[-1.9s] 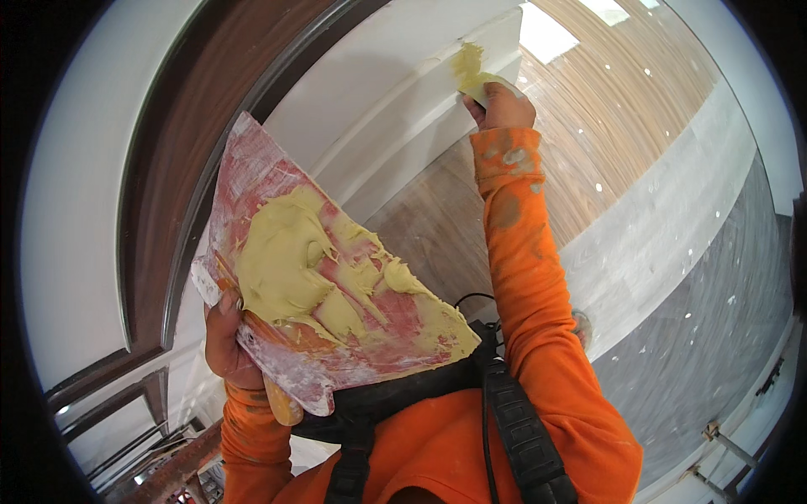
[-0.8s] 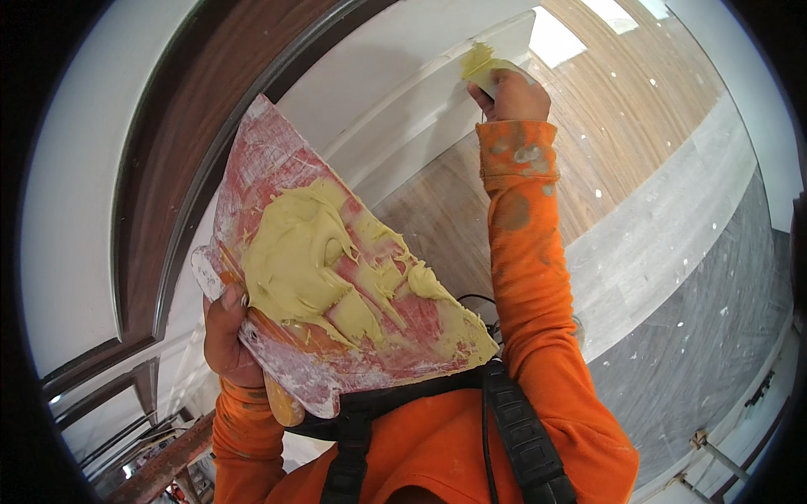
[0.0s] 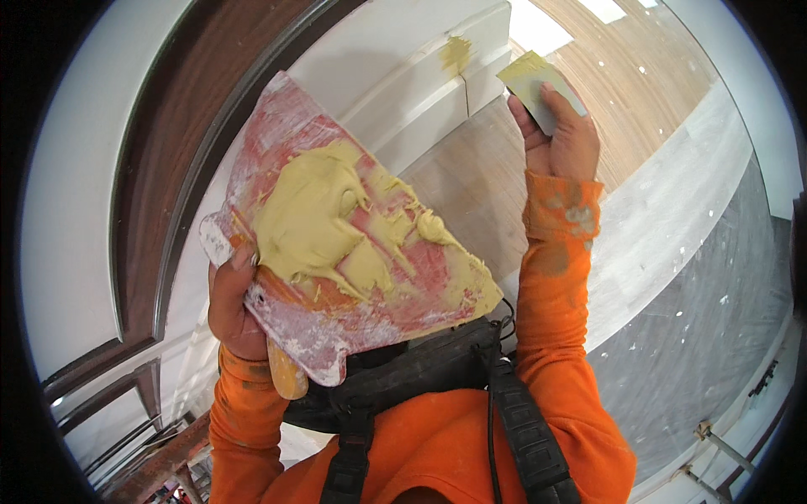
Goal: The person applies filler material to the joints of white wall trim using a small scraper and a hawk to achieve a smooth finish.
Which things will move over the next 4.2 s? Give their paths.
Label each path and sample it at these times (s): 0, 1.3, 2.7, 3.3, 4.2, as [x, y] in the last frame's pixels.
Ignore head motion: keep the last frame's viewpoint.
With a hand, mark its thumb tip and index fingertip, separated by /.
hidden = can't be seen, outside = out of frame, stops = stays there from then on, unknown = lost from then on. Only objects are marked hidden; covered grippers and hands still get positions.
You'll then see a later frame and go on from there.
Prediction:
red hawk with yellow filler and wooden handle: [330, 239] [302, 209] [278, 298] [422, 239] [446, 227]
small flat metal scraper: [540, 89] [617, 145] [575, 129] [686, 92] [630, 263]
left hand: [250, 257]/[251, 230] [207, 243]/[237, 177] [235, 308]/[250, 270] [358, 229]/[368, 200] [411, 194]/[436, 192]
right hand: [550, 87]/[547, 79] [617, 160]/[615, 134] [586, 129]/[578, 116] [695, 102]/[689, 75] [651, 295]/[628, 264]

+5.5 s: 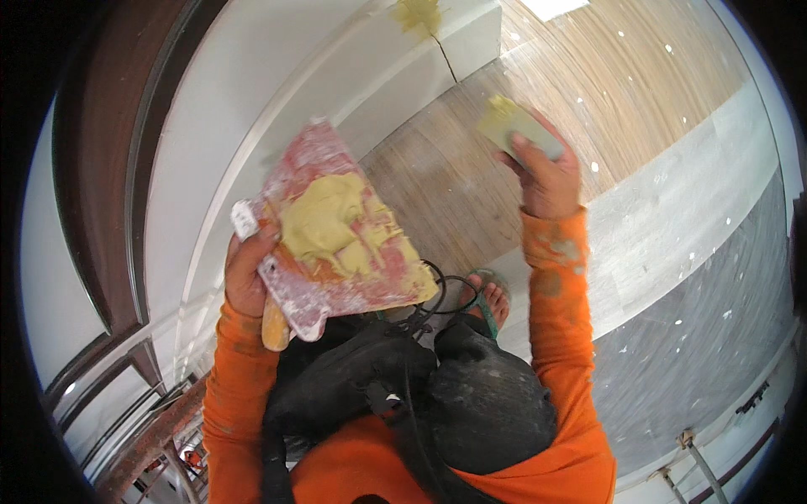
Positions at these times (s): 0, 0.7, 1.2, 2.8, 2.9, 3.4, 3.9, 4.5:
red hawk with yellow filler and wooden handle: [328, 237] [252, 307] [255, 309] [265, 303] stops
small flat metal scraper: [520, 130] [446, 57] [438, 67] [458, 48] [447, 47] [447, 47] [461, 46] [479, 55]
left hand: [264, 231]/[281, 206] [201, 312]/[216, 283] [203, 318]/[222, 291] [211, 314]/[226, 287] [211, 315]/[229, 287] stops
right hand: [522, 134]/[521, 111] [452, 88]/[444, 50] [437, 89]/[434, 49] [489, 76]/[453, 58] [482, 71]/[446, 57] [475, 64]/[444, 54] [492, 70]/[458, 53] [495, 85]/[467, 64]

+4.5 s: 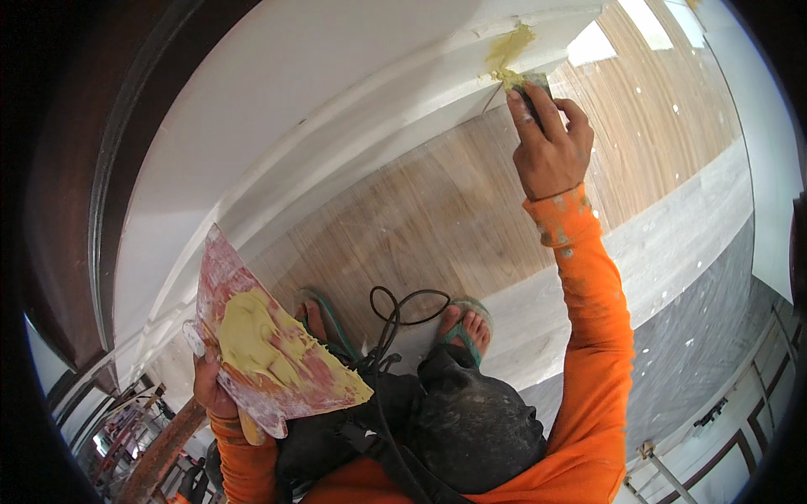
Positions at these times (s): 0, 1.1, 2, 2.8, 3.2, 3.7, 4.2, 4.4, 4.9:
red hawk with yellow filler and wooden handle: [264, 341] [264, 341] [265, 342] [301, 322] [318, 327] [283, 353] [259, 357] stops
small flat metal scraper: [530, 93] [512, 82] [505, 90] [526, 88] [543, 109] [563, 138] [510, 132] [509, 129] [515, 135]
left hand: [200, 354]/[221, 321] [202, 352]/[221, 322] [203, 355]/[221, 324] [251, 327]/[260, 287] [273, 344]/[288, 311] [225, 366]/[238, 315] [204, 365]/[220, 332] [201, 370]/[220, 342] [200, 364]/[221, 335]
right hand: [537, 127]/[517, 100] [527, 112]/[506, 90] [517, 118]/[496, 100] [537, 120]/[515, 92] unknown

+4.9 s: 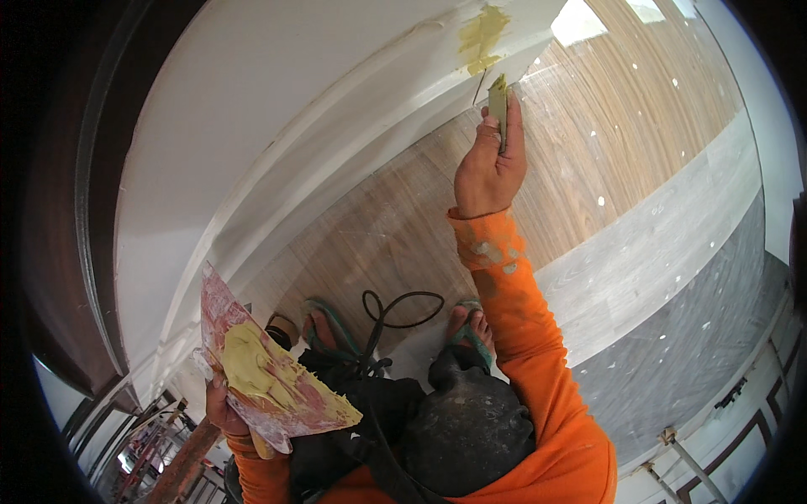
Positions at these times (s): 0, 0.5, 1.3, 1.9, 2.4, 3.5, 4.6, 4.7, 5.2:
red hawk with yellow filler and wooden handle: [261, 370] [266, 369] [274, 365] [268, 370] [266, 366] [271, 363] [381, 285] [416, 268] [470, 273]
small flat metal scraper: [499, 108] [475, 89] [519, 112] [458, 109] [443, 103] [485, 126] [539, 262] [540, 304] [545, 320]
right hand: [487, 122]/[501, 97] [446, 112]/[486, 83] [512, 126]/[521, 97] [457, 134]/[473, 94] [426, 128]/[447, 92] [474, 151]/[481, 120] [553, 251]/[537, 216] [557, 294]/[535, 255] [559, 306]/[542, 276]

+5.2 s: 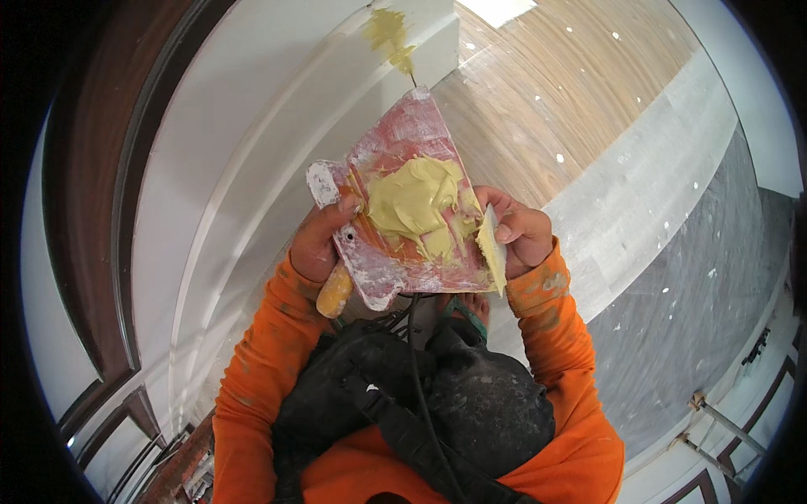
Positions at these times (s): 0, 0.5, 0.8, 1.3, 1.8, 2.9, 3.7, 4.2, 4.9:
red hawk with yellow filler and wooden handle: [406, 209] [404, 229] [395, 225] [382, 203] [373, 206] [380, 194] [370, 195] [280, 263] [256, 311]
small flat metal scraper: [493, 248] [496, 260] [486, 227] [501, 233] [479, 219] [441, 234] [470, 226] [445, 117] [404, 87]
left hand: [350, 202]/[381, 174] [357, 233]/[382, 194] [347, 230]/[364, 191] [329, 211]/[356, 175] [321, 221]/[345, 181] [363, 205]/[389, 183] [335, 193]/[362, 179] [218, 288]/[236, 251] [203, 341]/[217, 304]
right hand: [502, 232]/[481, 208] [496, 244]/[478, 219] [483, 223]/[474, 206] [507, 264]/[511, 240] [492, 246]/[483, 229] [470, 247]/[436, 223] [480, 234]/[457, 221] [447, 119]/[449, 105] [387, 111]/[411, 77]

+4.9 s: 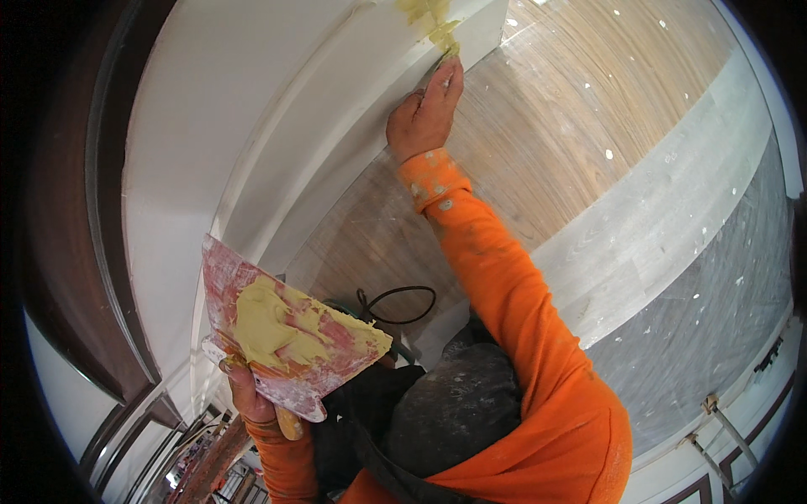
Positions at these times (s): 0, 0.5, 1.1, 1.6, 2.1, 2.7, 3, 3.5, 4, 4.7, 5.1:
red hawk with yellow filler and wooden handle: [280, 330] [287, 316] [288, 322] [293, 317] [294, 320] [295, 318] [298, 317] [300, 315] [302, 315] [309, 309] [364, 239]
small flat metal scraper: [440, 68] [458, 65] [429, 83] [438, 96] [453, 98] [444, 85] [458, 105] [460, 92] [465, 81] [426, 112] [520, 227]
left hand: [224, 368]/[236, 324] [226, 350]/[246, 304] [229, 354]/[245, 308] [231, 354]/[244, 306] [231, 356]/[248, 312] [231, 353]/[249, 306] [230, 354]/[248, 308] [233, 351]/[252, 305] [235, 350]/[251, 304] [242, 345]/[260, 298] [320, 257]/[333, 225]
right hand: [420, 95]/[449, 56] [462, 84]/[464, 55] [424, 106]/[430, 73] [448, 113]/[442, 86] [454, 114]/[457, 84] [436, 100]/[452, 72] [452, 119]/[458, 89] [449, 109]/[456, 82] [460, 103]/[467, 77] [429, 131]/[431, 101] [538, 227]/[517, 206]

